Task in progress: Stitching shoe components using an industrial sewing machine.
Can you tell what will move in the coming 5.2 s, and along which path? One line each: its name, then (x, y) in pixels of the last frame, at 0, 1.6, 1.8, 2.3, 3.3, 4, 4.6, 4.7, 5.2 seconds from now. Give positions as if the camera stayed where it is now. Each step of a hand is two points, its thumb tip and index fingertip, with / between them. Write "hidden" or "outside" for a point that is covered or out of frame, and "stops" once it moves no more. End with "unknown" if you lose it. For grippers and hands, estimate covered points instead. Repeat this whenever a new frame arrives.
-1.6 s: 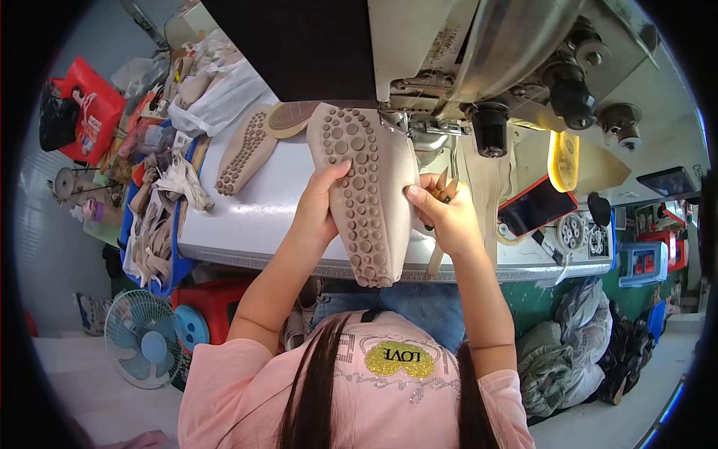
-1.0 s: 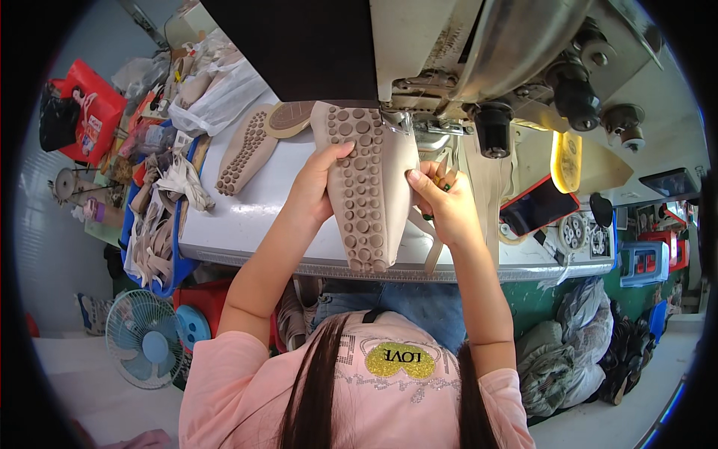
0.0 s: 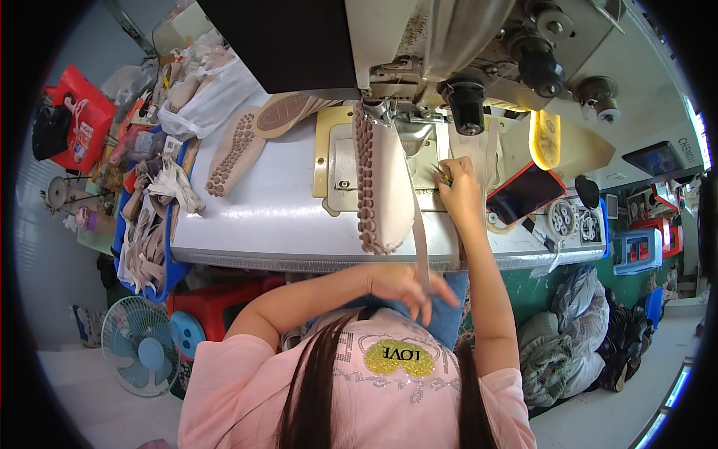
beige studded shoe upper: (381, 182) (376, 178) (373, 170) (368, 155) (367, 155) (372, 159) (362, 181) (360, 180) (356, 161)
thread snips: (443, 175) (420, 215) (417, 201) (417, 175) (414, 182) (417, 200) (422, 197) (423, 191) (427, 163)
beige fabric strip: (421, 241) (400, 240) (400, 231) (404, 199) hidden (404, 232) hidden hidden hidden
left hand: (423, 307)/(453, 298) (362, 210)/(367, 203) (370, 211)/(377, 195) (375, 185)/(372, 151) (377, 129)/(360, 118) (365, 145)/(355, 109) (364, 115)/(353, 97) (362, 108)/(351, 93) (345, 81)/(346, 75)
right hand: (441, 177)/(446, 167) (398, 211)/(389, 206) (395, 199)/(387, 195) (394, 175)/(390, 167) (389, 180)/(384, 171) (391, 198)/(388, 191) (393, 195)/(386, 195) (393, 187)/(385, 190) (398, 157)/(387, 157)

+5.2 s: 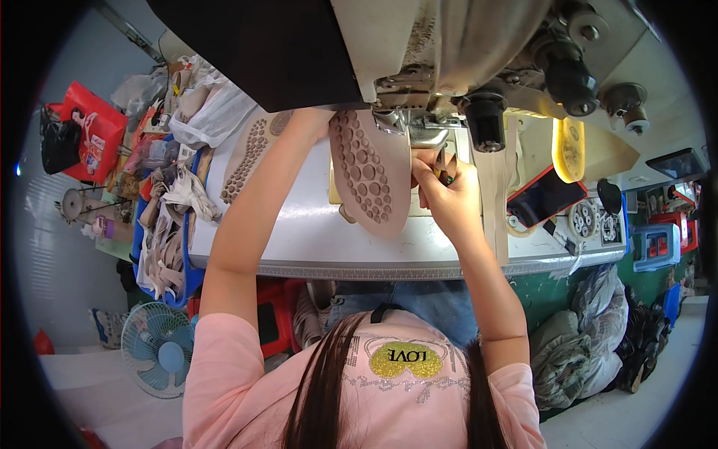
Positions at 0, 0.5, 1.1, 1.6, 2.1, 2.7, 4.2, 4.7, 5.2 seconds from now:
beige studded shoe upper: (371, 168) (380, 172) (245, 122) (285, 126) stops
beige studded shoe upper: (246, 157) (246, 157) (246, 157) (246, 157) (246, 157) (246, 157) (247, 161) (260, 203) (356, 198)
thread snips: (445, 169) (483, 154) hidden hidden hidden hidden hidden (414, 197) (448, 186)
beige fabric strip: hidden hidden hidden hidden hidden hidden (532, 335) (388, 244) (418, 209)
left hand: (356, 83)/(357, 76) (377, 154)/(365, 122) (252, 130)/(257, 126) (347, 163)/(349, 176) (448, 205)/(442, 209) (453, 185)/(454, 177) (264, 161)/(246, 144) (260, 207)/(263, 185) (356, 192)/(358, 170)
right hand: (415, 164)/(404, 163) (464, 150)/(462, 152) (462, 134)/(472, 128) (465, 141)/(470, 137) (465, 137)/(472, 135) (470, 137)/(475, 137) (509, 345)/(503, 330) (384, 189)/(378, 194) (406, 186)/(405, 191)

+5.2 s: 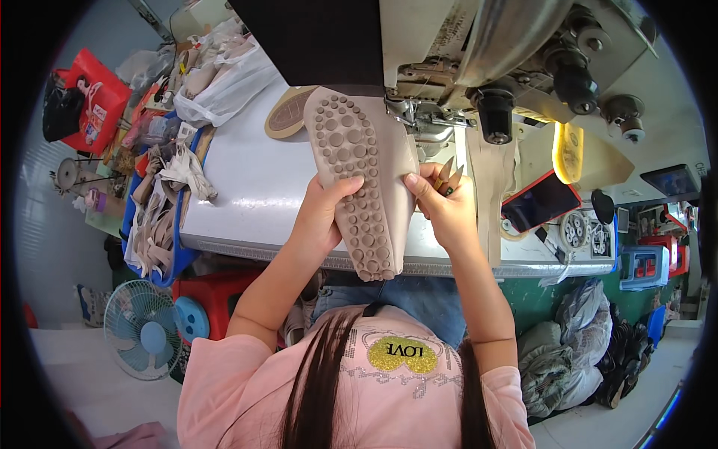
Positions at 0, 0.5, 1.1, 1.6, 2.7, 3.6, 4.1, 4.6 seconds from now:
beige studded shoe upper: (361, 183) (367, 172) (378, 179) (394, 182) (384, 149) (389, 150) (384, 157) (391, 158)
thread snips: (449, 182) (448, 164) (433, 190) (435, 238) (437, 171) (429, 180) (431, 185) (436, 204)
beige fabric strip: (417, 202) (389, 264) (387, 260) (408, 257) (413, 194) hidden hidden (424, 238)
left hand: (359, 180)/(362, 160) (363, 158)/(366, 142) (347, 174)/(359, 169) (382, 235)/(384, 231) (387, 189)/(382, 147) (396, 152)/(381, 128) (389, 126)/(377, 109) (391, 138)/(381, 105)
right hand: (408, 178)/(407, 183) (412, 159)/(408, 164) (414, 186)/(410, 193) (411, 235)/(405, 224) (409, 167)/(401, 165) (413, 179)/(406, 167) (404, 181)/(400, 170) (412, 199)/(405, 189)

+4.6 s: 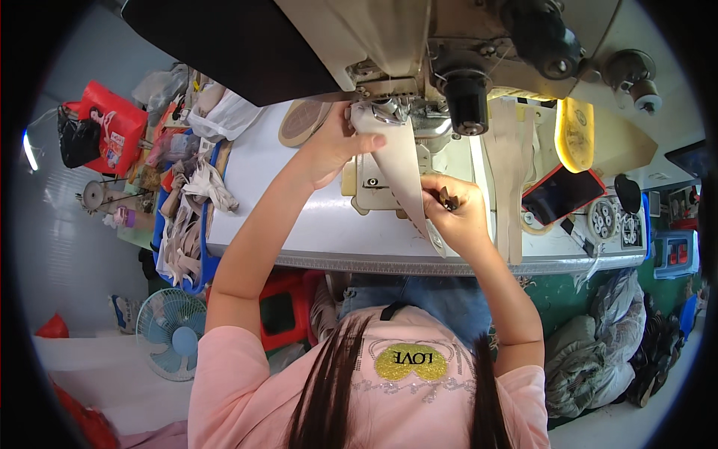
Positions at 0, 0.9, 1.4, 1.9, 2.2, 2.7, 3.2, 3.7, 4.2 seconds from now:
beige studded shoe upper: (393, 157) (380, 175) (379, 157) (401, 155) (315, 106) (303, 107) (302, 115) stops
thread snips: (447, 201) (448, 173) (455, 166) (501, 149) hidden hidden hidden hidden hidden
left hand: (388, 138)/(380, 103) (373, 88)/(366, 77) (366, 76)/(367, 67) (406, 170)/(378, 130) (301, 128)/(298, 122) (297, 112)/(311, 112) (278, 117)/(277, 117) (219, 97)/(212, 83) (187, 95)/(183, 97)
right hand: (421, 198)/(413, 188) (416, 170)/(410, 175) (423, 162)/(414, 161) (480, 153)/(481, 152) (478, 145)/(487, 139) (481, 153)/(485, 146) (481, 153)/(483, 150) (484, 158)/(485, 150) (479, 155)/(483, 146)

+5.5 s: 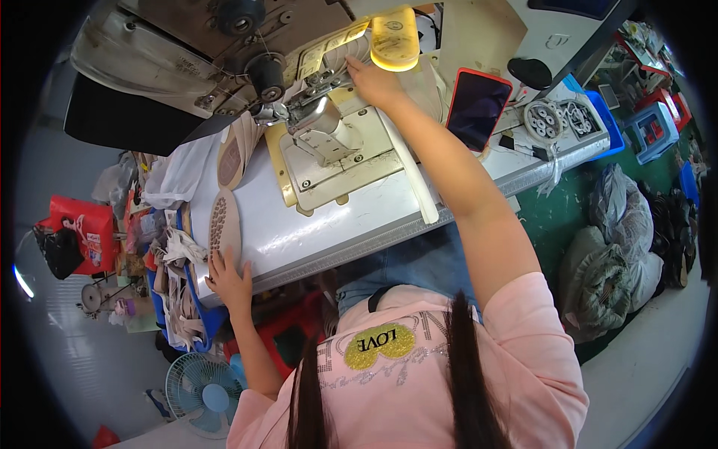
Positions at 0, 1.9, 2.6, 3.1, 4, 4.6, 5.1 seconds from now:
beige studded shoe upper: (224, 228) (221, 242) stops
stack of beige shoe uppers: (247, 135) (242, 118) (239, 131) stops
thread snips: hidden hidden hidden hidden (411, 118) (396, 142) (393, 127)
beige fabric strip: (409, 168) (409, 168) (409, 168) (418, 178) (408, 196) (390, 204) (369, 208)
left hand: (245, 264)/(227, 249) (266, 217)/(257, 213) (260, 219)/(254, 215) (262, 194)/(257, 189) (379, 138)/(379, 129) (356, 139)/(353, 137) (355, 157)/(344, 158)
right hand: (360, 81)/(352, 69) (298, 76)/(284, 78) (357, 75)/(355, 69) (374, 92)/(375, 93) (387, 127)/(388, 129) (372, 148)/(376, 153) (369, 142)/(371, 148)

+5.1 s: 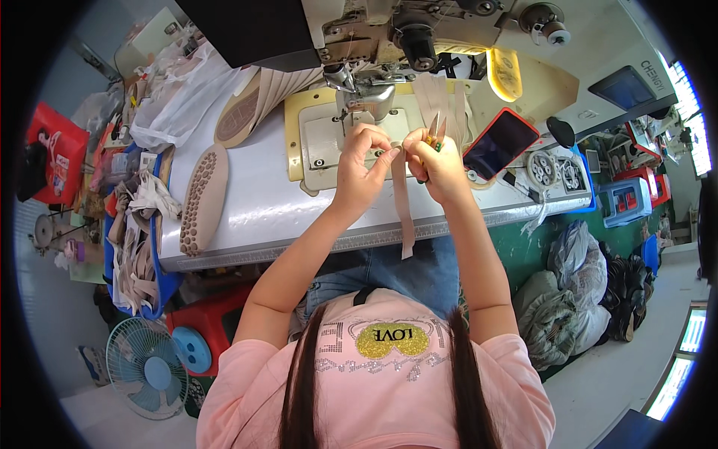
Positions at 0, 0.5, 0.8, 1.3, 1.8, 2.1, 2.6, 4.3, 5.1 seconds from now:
beige studded shoe upper: (238, 114) (238, 114) (238, 114) (238, 114) (238, 114) (238, 114) (238, 114) (244, 116) (178, 213)
beige studded shoe upper: (203, 199) (203, 199) (203, 199) (203, 199) (203, 206) (240, 202) (317, 161) (355, 141) (355, 141)
stack of beige shoe uppers: (277, 86) (277, 86) (277, 86) (277, 86) (277, 86) (277, 86) (277, 86) (296, 75) (229, 113)
thread snips: (434, 135) (421, 147) (412, 155) (399, 168) (390, 195) (387, 168) (399, 149) hidden hidden
beige fabric strip: (402, 202) (352, 167) (422, 163) (347, 205) (354, 219) (353, 206) (372, 168) hidden hidden
white backing paper strip: hidden (333, 250) (235, 358) hidden hidden hidden hidden hidden hidden
left hand: (392, 150)/(383, 148) (244, 367)/(250, 372) (222, 333)/(226, 333) (334, 175)/(325, 175) (211, 194)/(184, 175) (227, 196)/(222, 175) (301, 144)/(304, 130) (307, 76)/(270, 63) (213, 146)/(194, 130)
right hand: (408, 141)/(406, 147) (418, 82)/(418, 80) (417, 73)/(420, 72) (381, 161)/(371, 166) (355, 200)/(354, 202) (354, 170)/(351, 173) (361, 155)/(361, 160) (424, 68)/(411, 49) (367, 55)/(362, 54)

